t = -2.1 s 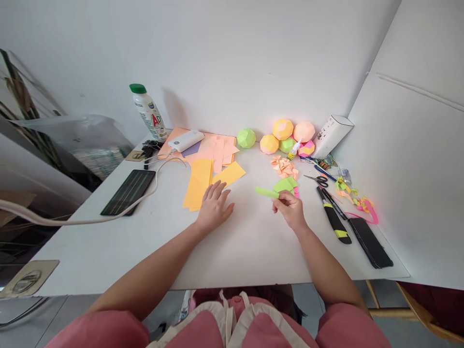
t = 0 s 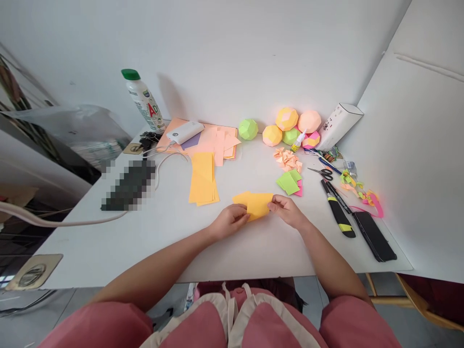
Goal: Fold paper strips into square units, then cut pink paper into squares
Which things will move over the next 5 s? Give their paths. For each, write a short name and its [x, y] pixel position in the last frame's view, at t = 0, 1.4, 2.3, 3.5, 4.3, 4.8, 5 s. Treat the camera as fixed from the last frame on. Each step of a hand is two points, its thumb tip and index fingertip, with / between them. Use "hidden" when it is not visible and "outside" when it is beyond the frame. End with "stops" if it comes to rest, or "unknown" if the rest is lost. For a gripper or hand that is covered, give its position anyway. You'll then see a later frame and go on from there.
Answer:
yellow-orange paper strip: [253, 205] [252, 216] [250, 216] [251, 216] [253, 219] stops
left hand: [250, 214]/[241, 226] [257, 241]/[258, 231] [257, 243]/[255, 230] [257, 245]/[257, 235] [259, 266]/[263, 232] [254, 281]/[269, 237] [252, 283]/[269, 240]
right hand: [266, 206]/[267, 208] [265, 215]/[259, 214] [264, 214]/[259, 213] [264, 213]/[259, 212] [265, 216]/[261, 213] [262, 220]/[262, 212] [266, 221]/[265, 211]

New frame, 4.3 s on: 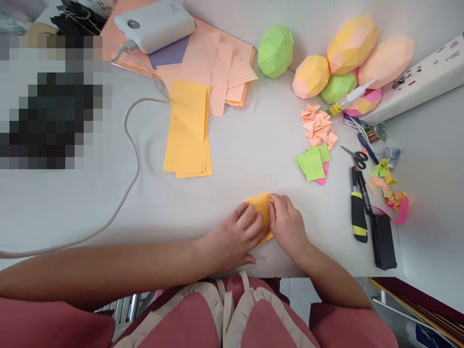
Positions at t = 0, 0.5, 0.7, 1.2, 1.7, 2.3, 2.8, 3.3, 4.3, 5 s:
yellow-orange paper strip: [260, 216] [260, 210] [260, 212] [265, 212] [266, 218] [266, 216] [266, 226] [250, 231] [258, 224] [253, 195]
left hand: [255, 260]/[266, 224] [246, 274]/[273, 231] [243, 275]/[272, 233] [239, 272]/[274, 233] [250, 274]/[267, 226] [261, 243]/[259, 223] [267, 227]/[259, 226] [252, 210]/[247, 209] [248, 204]/[239, 203] [246, 184]/[235, 189]
right hand: [274, 204]/[268, 197] [268, 207]/[270, 196] [272, 210]/[274, 196] [274, 225]/[279, 205] [285, 234]/[278, 222] [278, 235]/[275, 232] [273, 221]/[268, 223] [256, 210]/[253, 211] [263, 204]/[262, 208] [269, 204]/[261, 198]

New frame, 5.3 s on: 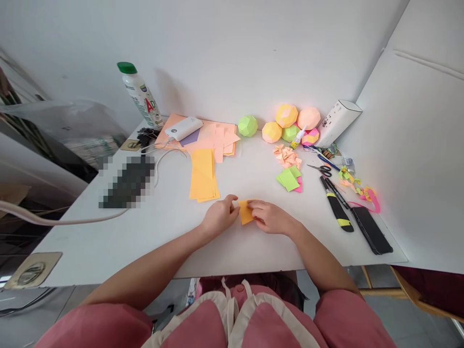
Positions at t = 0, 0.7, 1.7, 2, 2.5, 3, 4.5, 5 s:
yellow-orange paper strip: [246, 212] [251, 213] [260, 211] [252, 196] [251, 222] [249, 221] [255, 219] [249, 220]
left hand: [238, 208]/[240, 204] [236, 227]/[239, 231] [251, 218]/[248, 215] [238, 195]/[233, 202] [244, 203]/[239, 208] [239, 210]/[242, 217] [247, 220]/[249, 223] [239, 217]/[247, 214]
right hand: [256, 217]/[254, 223] [260, 215]/[261, 217] [269, 199]/[269, 205] [270, 203]/[272, 209] [258, 218]/[253, 210] [257, 221]/[249, 222] [265, 216]/[260, 216] [256, 225]/[252, 229]

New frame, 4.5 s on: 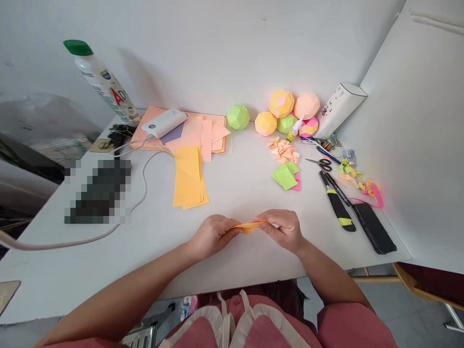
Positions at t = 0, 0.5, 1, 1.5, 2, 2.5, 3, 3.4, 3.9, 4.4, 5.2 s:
yellow-orange paper strip: [248, 227] [242, 226] [245, 223] [246, 220] [246, 220] [245, 218] [246, 234] [245, 235] [245, 249] [253, 227] [253, 224]
left hand: [239, 228]/[242, 230] [231, 222]/[241, 218] [241, 248]/[241, 243] [239, 228]/[238, 232] [241, 229]/[241, 231] [239, 227]/[240, 229] [244, 232]/[245, 230] [243, 231]/[244, 228] [246, 241]/[247, 240] [247, 231]/[242, 239] [230, 215]/[231, 234]
right hand: [259, 225]/[253, 225] [250, 232]/[246, 236] [251, 232]/[249, 239] [252, 224]/[255, 229] [254, 222]/[255, 230] [255, 222]/[254, 228] [258, 222]/[253, 226] [257, 222]/[254, 224] [252, 228]/[249, 230] [265, 212]/[265, 217] [274, 209]/[275, 214]

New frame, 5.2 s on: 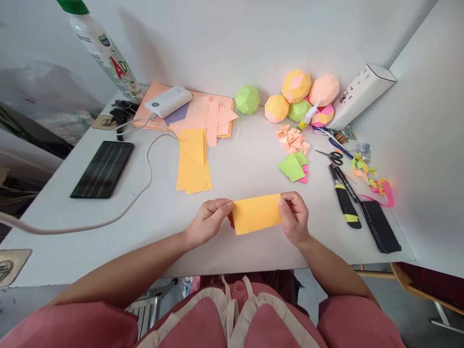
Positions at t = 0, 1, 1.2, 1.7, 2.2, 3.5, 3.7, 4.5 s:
yellow-orange paper strip: [257, 214] [257, 212] [258, 210] [257, 210] [252, 215] [253, 214] [258, 208] [251, 205]
left hand: [234, 203]/[234, 222] [237, 205]/[233, 220] [246, 212]/[238, 223] [254, 226]/[248, 228] [246, 214]/[249, 218] [239, 200]/[235, 218] [241, 204]/[239, 213] [245, 208]/[236, 219]
right hand: [280, 201]/[280, 206] [280, 200]/[280, 205] [283, 200]/[282, 204] [283, 200]/[282, 204] [277, 207]/[276, 211] [274, 200]/[275, 205] [278, 196]/[278, 201] [272, 200]/[270, 198]

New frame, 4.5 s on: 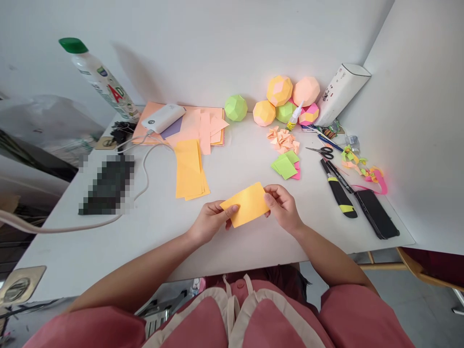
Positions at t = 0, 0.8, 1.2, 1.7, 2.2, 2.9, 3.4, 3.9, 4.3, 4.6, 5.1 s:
yellow-orange paper strip: [246, 204] [245, 202] [244, 203] [243, 206] [243, 207] [247, 215] [245, 216] [246, 212] [247, 213] stops
left hand: [240, 207]/[234, 219] [240, 211]/[239, 214] [240, 211]/[238, 213] [238, 210]/[235, 213] [238, 211]/[234, 216] [244, 219]/[243, 223] [231, 206]/[242, 207] [244, 224]/[246, 222] [242, 218]/[240, 223] [240, 219]/[239, 224] [240, 217]/[241, 212]
right hand: [264, 196]/[263, 196] [263, 201]/[263, 206] [261, 202]/[263, 207] [259, 203]/[262, 209] [258, 205]/[260, 210] [261, 202]/[259, 209] [247, 229]/[251, 234] [247, 220]/[250, 226] [250, 219]/[254, 221] [255, 212]/[257, 216] [257, 210]/[255, 216]

